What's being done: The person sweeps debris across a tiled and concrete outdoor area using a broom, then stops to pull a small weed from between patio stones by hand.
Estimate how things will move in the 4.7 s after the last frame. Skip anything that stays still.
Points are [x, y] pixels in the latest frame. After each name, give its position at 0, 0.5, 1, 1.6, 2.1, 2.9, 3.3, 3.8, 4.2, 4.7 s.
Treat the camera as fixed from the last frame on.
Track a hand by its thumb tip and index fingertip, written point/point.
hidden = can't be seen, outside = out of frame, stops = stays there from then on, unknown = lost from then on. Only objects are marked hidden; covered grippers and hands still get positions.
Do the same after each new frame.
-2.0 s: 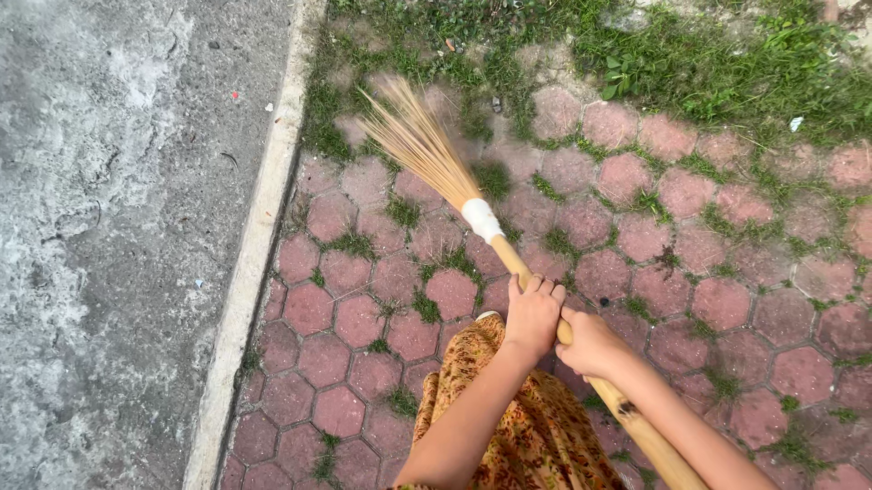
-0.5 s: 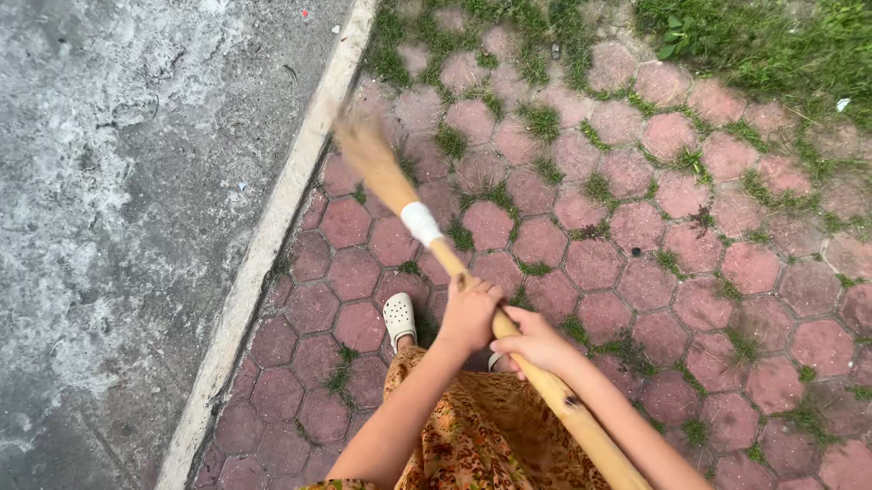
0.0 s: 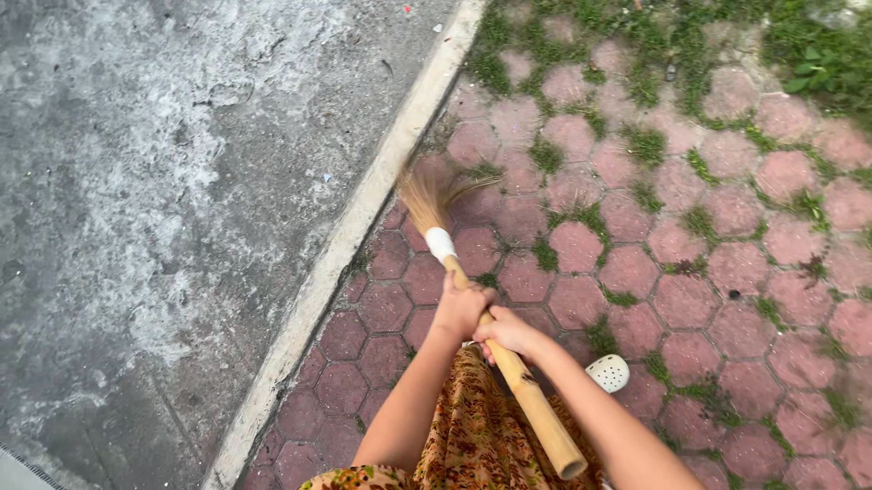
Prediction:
stick broom with bamboo handle: [451, 264] [520, 203] [423, 176] [436, 193] [439, 212] [478, 90] [551, 116] [665, 225] [580, 112] [578, 162]
left hand: [490, 312]/[492, 303] [531, 260]/[536, 255] [477, 236]/[479, 227] [496, 254]/[495, 240] [489, 266]/[487, 252] [486, 252]/[484, 226] [555, 213]/[561, 188] [591, 173]/[605, 155] [585, 104]/[600, 94] [577, 99]/[596, 92]
right hand: [479, 335]/[482, 328] [508, 284]/[511, 276] [470, 268]/[466, 248] [494, 287]/[489, 260] [485, 294]/[486, 276] [548, 181]/[538, 124] [588, 222]/[605, 211] [640, 274]/[643, 279] [565, 224]/[589, 199] [544, 227]/[561, 221]

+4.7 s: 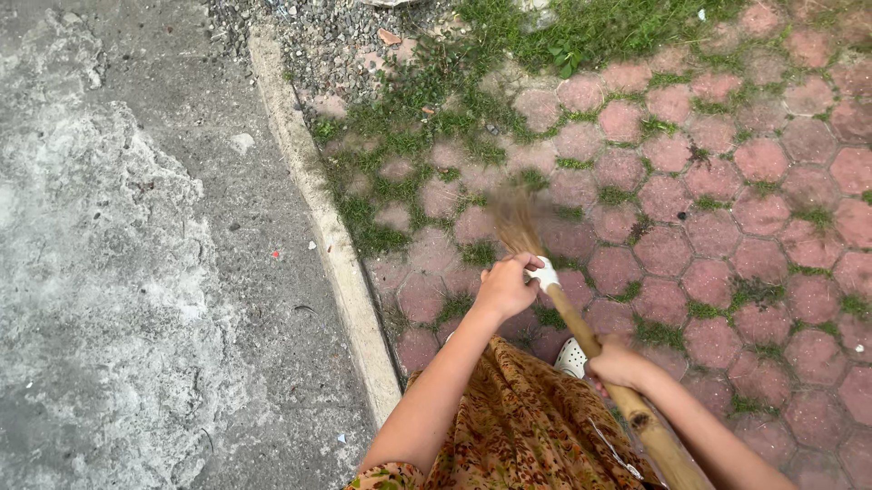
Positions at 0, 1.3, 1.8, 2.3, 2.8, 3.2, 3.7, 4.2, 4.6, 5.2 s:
stick broom with bamboo handle: [556, 294] [487, 222] [413, 245] [409, 245] [404, 211] [417, 148] [358, 189] [482, 76] [363, 99] [521, 15]
left hand: [536, 285]/[539, 266] [443, 288]/[443, 272] [408, 278]/[407, 264] [409, 274]/[410, 260] [410, 241]/[408, 229] [402, 199]/[400, 188] [399, 155]/[397, 142] [412, 110]/[418, 98] [390, 83]/[398, 72] [462, 29]/[471, 18]
right hand: [596, 371]/[592, 344] [520, 289]/[518, 272] [495, 306]/[479, 266] [487, 295]/[471, 264] [475, 246]/[462, 228] [486, 191]/[470, 165] [459, 198]/[431, 183] [508, 131]/[509, 120] [439, 136]/[430, 114] [538, 76]/[542, 70]

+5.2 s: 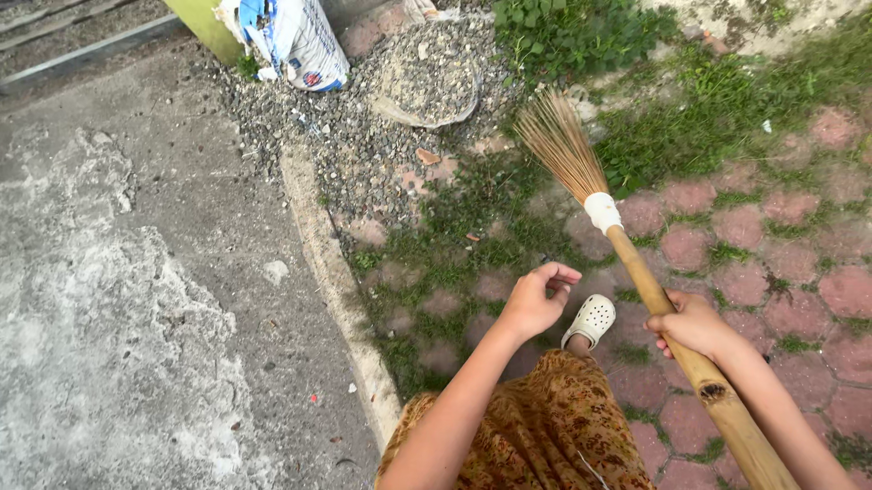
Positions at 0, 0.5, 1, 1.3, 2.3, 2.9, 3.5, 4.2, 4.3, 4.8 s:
stick broom with bamboo handle: [617, 237] [695, 106] [684, 100] [733, 81] [666, 123] [685, 77] [718, 51] [729, 50] [740, 41] [707, 63]
left hand: [563, 290]/[574, 277] [667, 177]/[677, 166] [672, 145]/[679, 134] [698, 126]/[707, 116] [662, 123]/[670, 111] [702, 105]/[707, 90] [717, 93]/[720, 77] [713, 93]/[717, 77] stops
right hand: [647, 324]/[646, 303] [737, 170]/[726, 150] [762, 158]/[740, 137] [785, 144]/[776, 118] [773, 169]/[733, 151] [765, 114]/[738, 91] [804, 80]/[771, 52] [861, 75]/[802, 51] outside/[832, 34] [825, 81]/[775, 57]

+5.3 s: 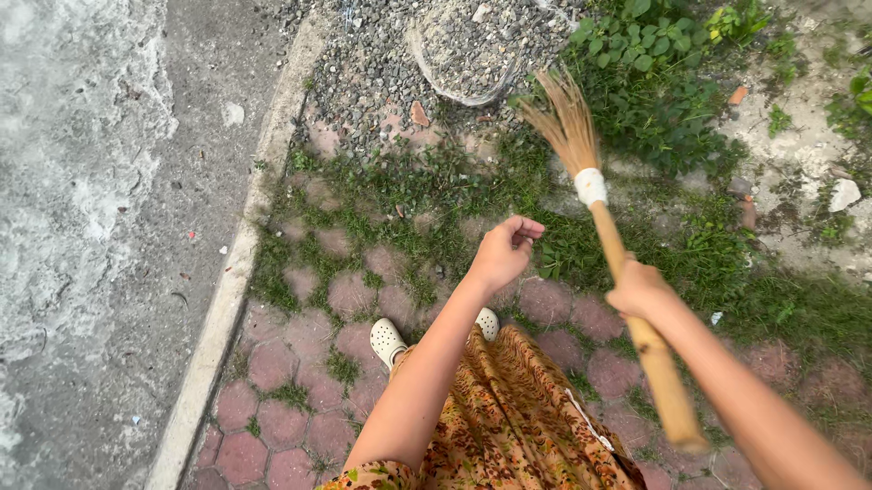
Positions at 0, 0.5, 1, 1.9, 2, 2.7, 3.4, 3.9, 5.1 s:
stick broom with bamboo handle: [599, 212] [542, 237] [417, 252] [396, 224] [411, 231] [387, 238] [355, 212] [334, 157] [391, 184]
left hand: [526, 244]/[539, 230] [512, 251]/[525, 238] [431, 256]/[442, 242] [325, 246]/[334, 233] [319, 248]/[328, 234] [334, 249]/[344, 237] [312, 246]/[324, 235] [364, 210]/[362, 217] [400, 216]/[400, 216]
right hand: [623, 302]/[631, 258] [591, 347]/[596, 289] [464, 347]/[469, 305] [415, 319]/[435, 276] [415, 312]/[435, 282] [406, 338]/[428, 297] [379, 321]/[403, 265] [354, 254]/[365, 230] [416, 189]/[417, 193]

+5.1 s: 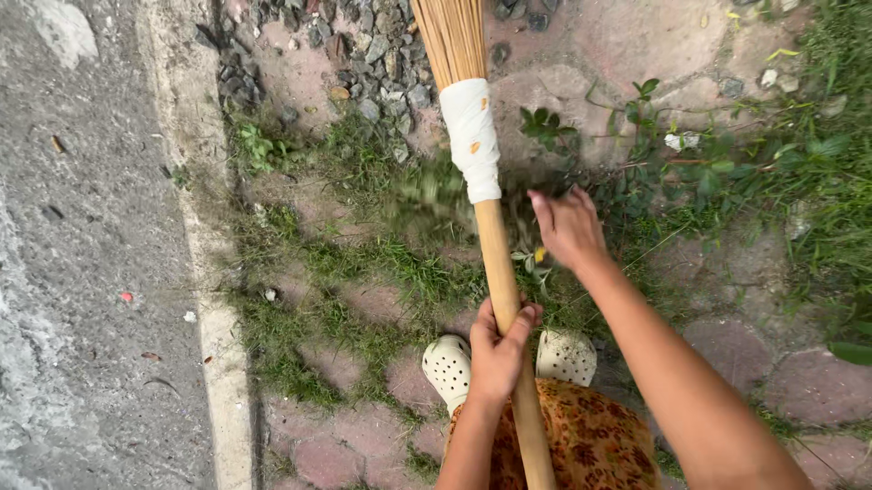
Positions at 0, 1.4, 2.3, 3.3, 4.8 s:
stick broom with bamboo handle: [488, 211] [505, 213] [504, 212] [502, 219] [536, 239]
bunch of leafy weeds: [525, 225] [599, 271] [620, 252] [601, 276] [665, 299]
left hand: [530, 313]/[525, 302] [553, 315]/[545, 305] [550, 310]/[543, 298] [546, 315]/[538, 307] [596, 352]/[583, 346]
right hand: [542, 195]/[536, 189] [606, 220]/[626, 209] [610, 222]/[621, 210] [590, 205]/[616, 212] [647, 249]/[648, 219]

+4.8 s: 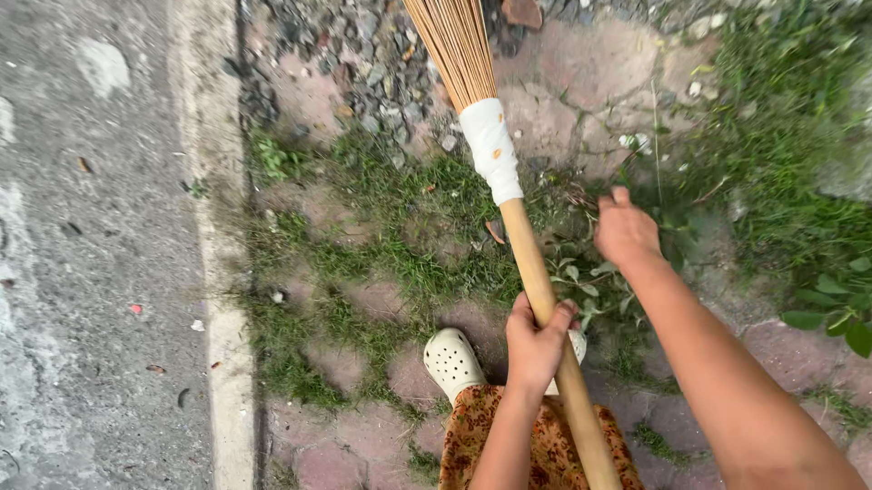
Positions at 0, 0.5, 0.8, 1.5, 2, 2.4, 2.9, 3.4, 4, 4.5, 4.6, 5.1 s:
stick broom with bamboo handle: [514, 212] [513, 204] [503, 198] [492, 197] [488, 259] [492, 257] [508, 259] [515, 257] [511, 258] [487, 273] [486, 286] outside
bunch of leafy weeds: [620, 252] [615, 250] [585, 241] [863, 316] [687, 378] [626, 300] [627, 286] [626, 281] [619, 302] [710, 359] [767, 378] outside
left hand: [569, 303]/[558, 300] [568, 290]/[559, 282] [557, 287]/[550, 279] [551, 313]/[542, 306] [534, 363]/[524, 351] [531, 353]/[524, 340] [554, 352]/[544, 334] [559, 350]/[549, 330] [559, 349]/[549, 332] [538, 391]/[531, 371] [542, 413]/[537, 391] outside
right hand: [610, 227]/[609, 202] [581, 211]/[581, 206] [564, 203]/[578, 202] [854, 276]/outside [660, 353]/[651, 327] [580, 280]/[570, 258] [594, 246]/[612, 249] [602, 239]/[614, 231] [582, 265]/[598, 260] [708, 309]/[721, 313] [771, 321]/[775, 329] outside

